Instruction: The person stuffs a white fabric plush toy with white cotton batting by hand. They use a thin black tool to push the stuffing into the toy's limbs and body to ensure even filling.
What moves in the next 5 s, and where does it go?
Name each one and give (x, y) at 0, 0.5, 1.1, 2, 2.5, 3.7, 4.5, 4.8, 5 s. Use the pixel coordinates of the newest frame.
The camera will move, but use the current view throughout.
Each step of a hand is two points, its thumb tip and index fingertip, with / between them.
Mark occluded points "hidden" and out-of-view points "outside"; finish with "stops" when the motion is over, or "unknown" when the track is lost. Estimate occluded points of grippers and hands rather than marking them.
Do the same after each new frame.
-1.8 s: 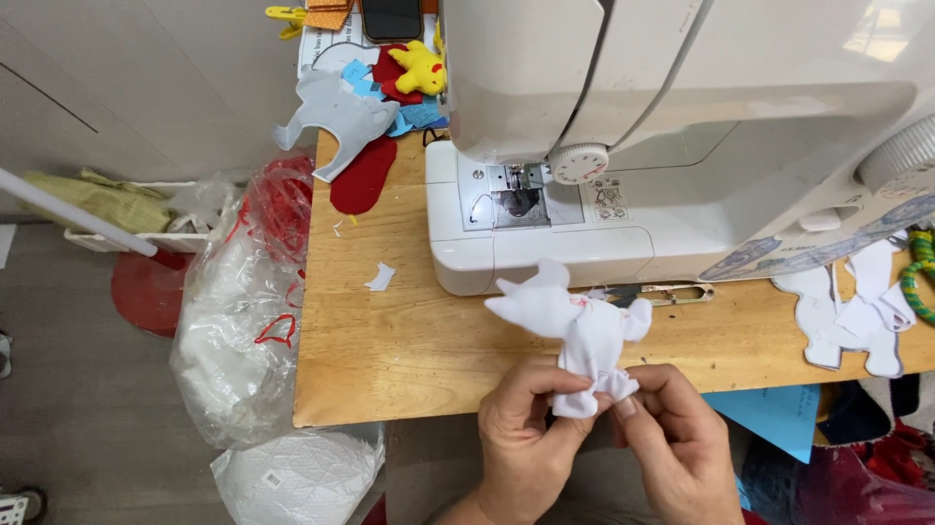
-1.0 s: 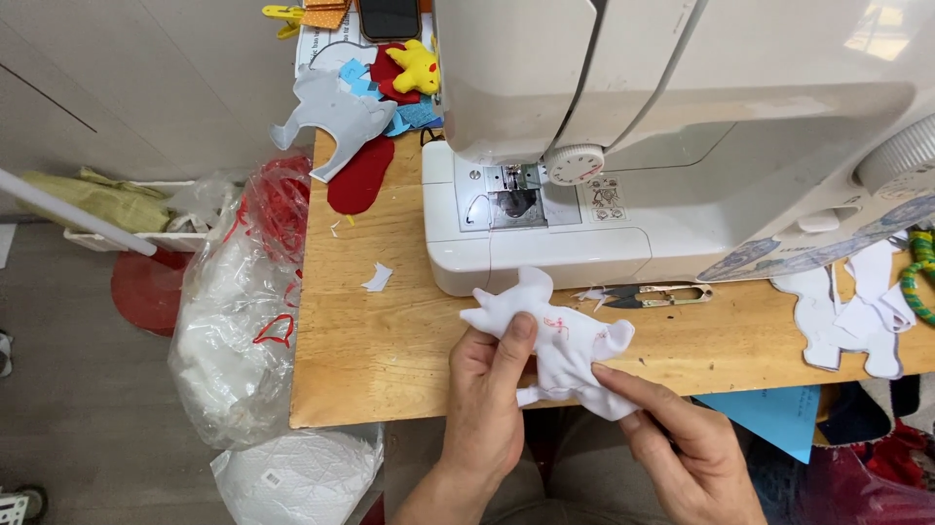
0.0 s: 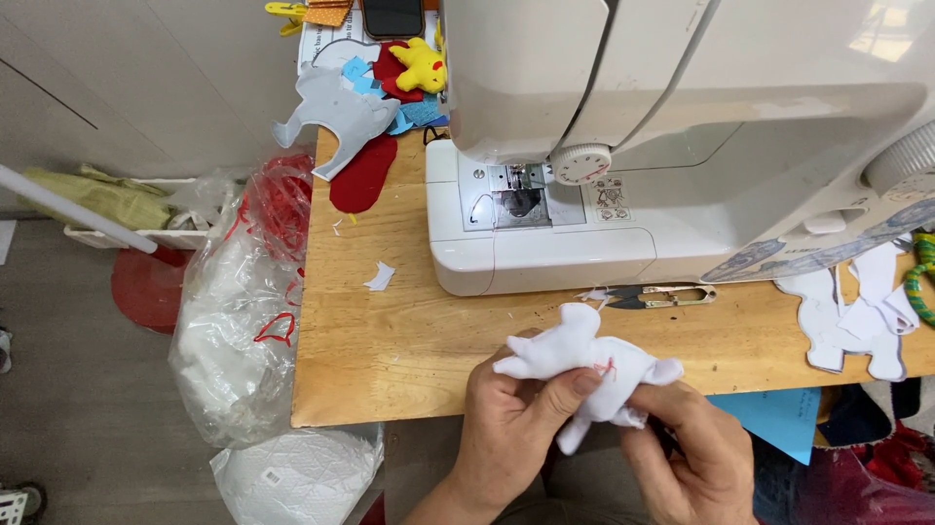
white fabric plush toy: (596, 369) (607, 386) (592, 407) (613, 405) (597, 385) (612, 388) (627, 402) (633, 406) (605, 381)
left hand: (594, 375)/(594, 363) (594, 374)/(575, 414) (591, 469)/(558, 310) (640, 405)/(581, 402) (590, 355)/(567, 363) (608, 368)/(592, 375) (635, 380)/(593, 402) (636, 383)/(590, 404) (598, 366)/(584, 370)
right hand: (627, 412)/(625, 395) (628, 411)/(621, 401) (631, 440)/(615, 426) (633, 420)/(629, 412) (626, 413)/(615, 395) (629, 406)/(627, 400) (624, 418)/(630, 406) (631, 415)/(627, 404) (620, 411)/(615, 388)

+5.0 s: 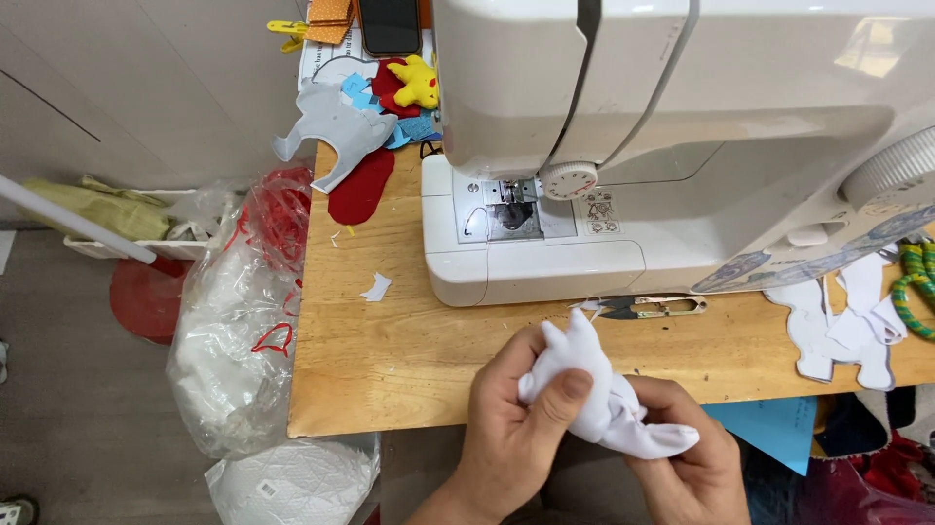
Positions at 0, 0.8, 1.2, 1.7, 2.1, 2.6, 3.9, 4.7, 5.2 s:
white fabric plush toy: (599, 394) (604, 413) (622, 419) (628, 420) (597, 386) (598, 403) (543, 363) (524, 376) (514, 393)
thin black tweezers: hidden hidden hidden hidden hidden hidden (636, 408) (640, 367) (648, 344)
left hand: (591, 379)/(578, 383) (583, 384)/(573, 401) (606, 395)/(590, 412) (605, 404)/(594, 400) (597, 381)/(579, 354) (587, 367)/(569, 372) (514, 326)/(508, 318) (473, 352)/(465, 316) (451, 358)/(462, 309)
right hand: (614, 424)/(610, 401) (614, 429)/(614, 406) (622, 431)/(627, 410) (625, 427)/(630, 408) (623, 422)/(610, 393) (609, 423)/(604, 405) (632, 415)/(604, 383) (655, 393)/(639, 375) (657, 366)/(660, 334)

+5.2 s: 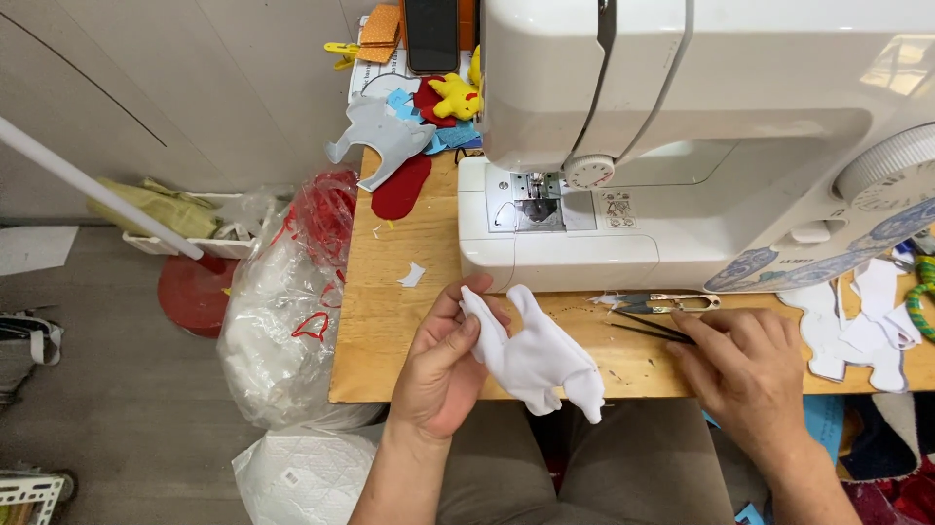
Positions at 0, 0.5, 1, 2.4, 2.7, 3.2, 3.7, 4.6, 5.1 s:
white fabric plush toy: (532, 357) (514, 362) (461, 363) (451, 305) (447, 309) (447, 302) (445, 315) (447, 308) (452, 305)
left hand: (478, 322)/(488, 284) (469, 335)/(462, 302) (417, 327)/(411, 346) (451, 356)/(455, 361) (456, 354)/(446, 359) (452, 352)/(456, 355) (269, 336)/(276, 332) (339, 374)/(339, 361) (350, 372)/(343, 364)
right hand: (664, 348)/(668, 317) (572, 405)/(565, 396) (512, 419)/(499, 417) (475, 361)/(473, 363) (474, 366)/(478, 359) (480, 354)/(475, 350) (475, 352)/(478, 360) (480, 346)/(480, 352) (484, 345)/(485, 350)

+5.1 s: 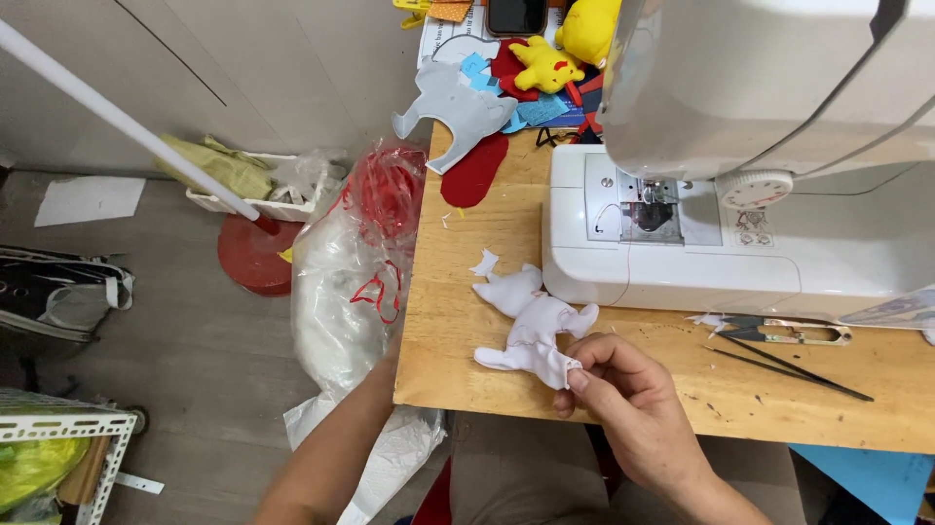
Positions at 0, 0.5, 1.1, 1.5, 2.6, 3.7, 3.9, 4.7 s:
white fabric plush toy: (538, 324) (538, 325) (541, 329) (540, 334) (527, 316) (536, 315) (533, 308) (521, 308)
wad of white cotton batting: hidden hidden hidden hidden (515, 444) (531, 403) (525, 394) (510, 405)
left hand: (401, 353)/(394, 343) (425, 356)/(417, 354) (414, 319)/(414, 330) (384, 339)/(396, 340) (520, 460)/(483, 426) (526, 402)/(532, 363) (523, 390)/(516, 337) (521, 360)/(503, 343)
right hand: (574, 375)/(575, 380) (575, 376)/(576, 383) (581, 375)/(582, 383) (578, 381)/(579, 385) (560, 363)/(559, 364) (555, 378)/(554, 370) (559, 372)/(554, 368) (540, 368)/(538, 369)

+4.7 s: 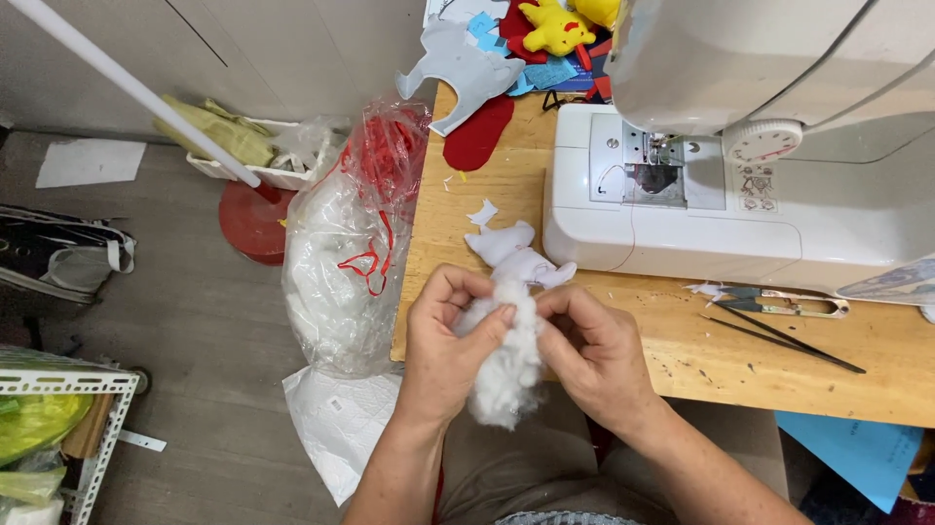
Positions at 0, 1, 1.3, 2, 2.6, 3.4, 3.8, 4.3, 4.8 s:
white fabric plush toy: (519, 262) (522, 258) (516, 257) (512, 247) (514, 250) (507, 257) (510, 250) (502, 259) (502, 253)
wad of white cotton batting: (504, 357) (501, 373) (503, 370) (503, 372) (503, 381) (512, 391) (503, 377) (494, 368) (498, 371)
left hand: (517, 313)/(500, 297) (511, 317)/(522, 305) (500, 308)/(496, 271) (485, 302)/(468, 303) (506, 310)/(505, 302) (496, 308)/(491, 297) (501, 313)/(483, 283) (485, 334)/(485, 314) (495, 330)/(492, 298)
right hand: (536, 323)/(533, 324) (537, 322)/(531, 321) (524, 321)/(521, 321) (504, 321)/(509, 303) (519, 320)/(523, 304) (525, 311)/(526, 308) (538, 315)/(540, 311) (529, 313)/(535, 311) (513, 317)/(524, 322)

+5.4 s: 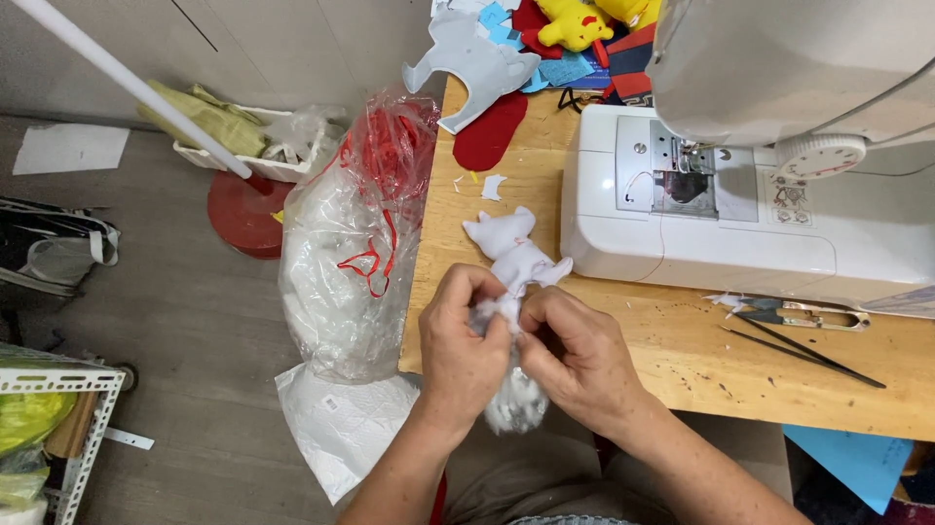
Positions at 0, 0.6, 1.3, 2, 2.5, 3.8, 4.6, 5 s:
wad of white cotton batting: (514, 384) (514, 396) (502, 392) (500, 393) (501, 394) (523, 383) (522, 382) (506, 338)
left hand: (491, 320)/(503, 300) (520, 325)/(512, 291) (495, 296)/(469, 291) (486, 322)/(484, 304) (485, 331)/(499, 288) (493, 332)/(499, 331) (480, 331)/(501, 323) (516, 390)/(509, 293)
right hand: (526, 335)/(533, 340) (530, 330)/(538, 335) (522, 331)/(528, 332) (514, 333)/(520, 335) (519, 329)/(523, 335) (512, 343)/(524, 329) (520, 331)/(528, 330) (510, 353)/(515, 326)

